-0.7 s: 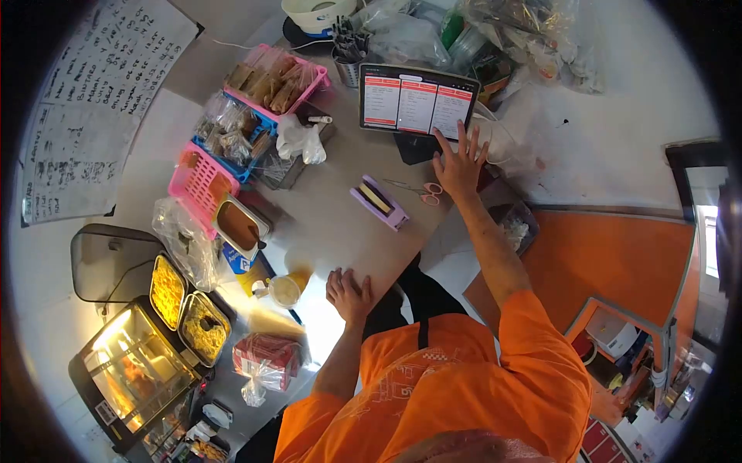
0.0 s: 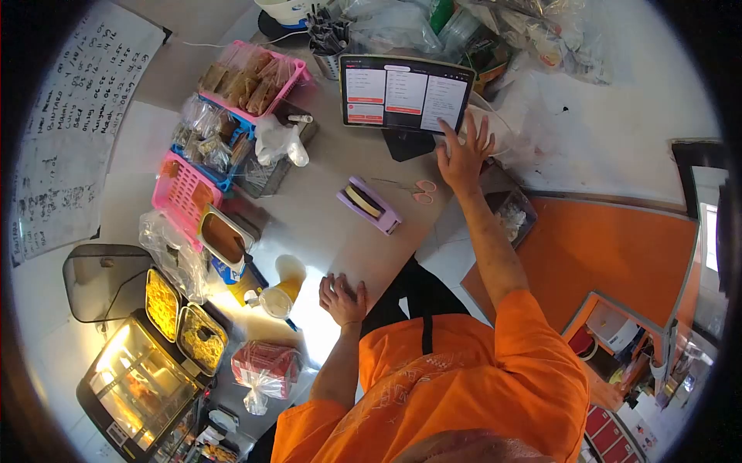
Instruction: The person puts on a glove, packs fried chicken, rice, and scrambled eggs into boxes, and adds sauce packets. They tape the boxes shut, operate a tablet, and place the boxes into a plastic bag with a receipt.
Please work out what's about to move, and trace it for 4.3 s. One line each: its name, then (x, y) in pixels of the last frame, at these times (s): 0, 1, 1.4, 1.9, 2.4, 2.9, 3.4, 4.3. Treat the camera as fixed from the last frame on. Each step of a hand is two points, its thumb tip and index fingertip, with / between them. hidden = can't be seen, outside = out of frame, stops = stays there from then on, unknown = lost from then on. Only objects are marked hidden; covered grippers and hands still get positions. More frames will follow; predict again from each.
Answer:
right hand: (441, 144)/(440, 120) (446, 143)/(445, 118) (412, 148)/(404, 124) (414, 131)/(412, 108) (418, 146)/(413, 125) (433, 143)/(434, 120) (418, 147)/(413, 125) (471, 302)/(480, 289)

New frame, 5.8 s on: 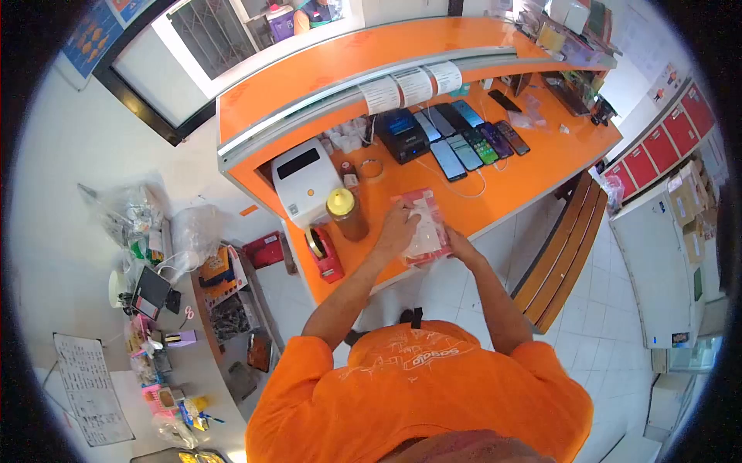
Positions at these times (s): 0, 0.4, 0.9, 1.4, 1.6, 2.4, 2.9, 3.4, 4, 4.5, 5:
clear plastic bag of red food boxes: (423, 227) (417, 215) (417, 215) (417, 215) (417, 215) (417, 215) (417, 215) (417, 215) (417, 215) (417, 215) (405, 218)
white printed receipt: (414, 87) (413, 86) (314, 289) (305, 305) (307, 305) (309, 307) (293, 324) (268, 305) (307, 269) (457, 176) (426, 204)
left hand: (417, 219)/(413, 212) (398, 238)/(391, 225) (318, 291)/(317, 283) (312, 307)/(307, 294) (314, 307)/(310, 295) (315, 311)/(311, 298) (298, 323)/(305, 321) (258, 303)/(275, 295) (294, 265)/(315, 256) (443, 138)/(439, 143) (410, 180)/(408, 189)
right hand: (441, 226)/(438, 226) (422, 90)/(430, 88) (333, 284)/(334, 283) (330, 280)/(334, 281) (342, 275)/(347, 274) (333, 276)/(337, 278) (300, 278)/(313, 264) (324, 264)/(326, 269) (343, 292)/(350, 298) (470, 222)/(467, 230) (435, 241)/(438, 244)

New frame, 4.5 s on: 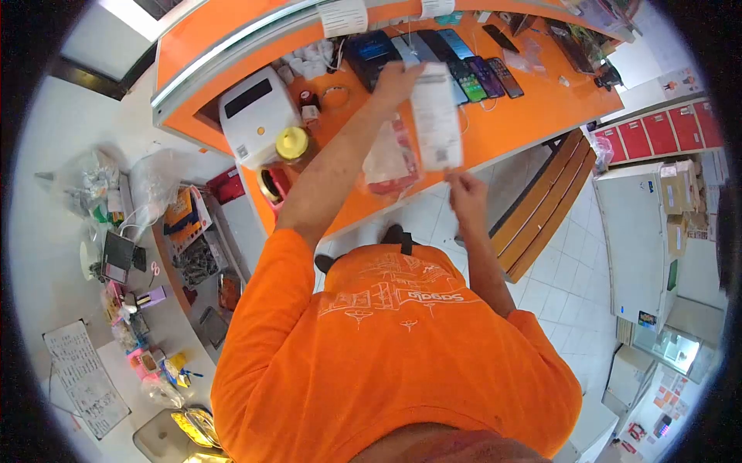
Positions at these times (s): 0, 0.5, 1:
clear plastic bag of red food boxes: (390, 156) (371, 158) (406, 178)
white printed receipt: (436, 117) (394, 145) (422, 155)
left hand: (423, 69)/(418, 73) (379, 114)/(376, 124) (392, 128)/(396, 150)
right hand: (447, 173)/(443, 180) (404, 188)/(408, 189) (448, 185)/(424, 192)

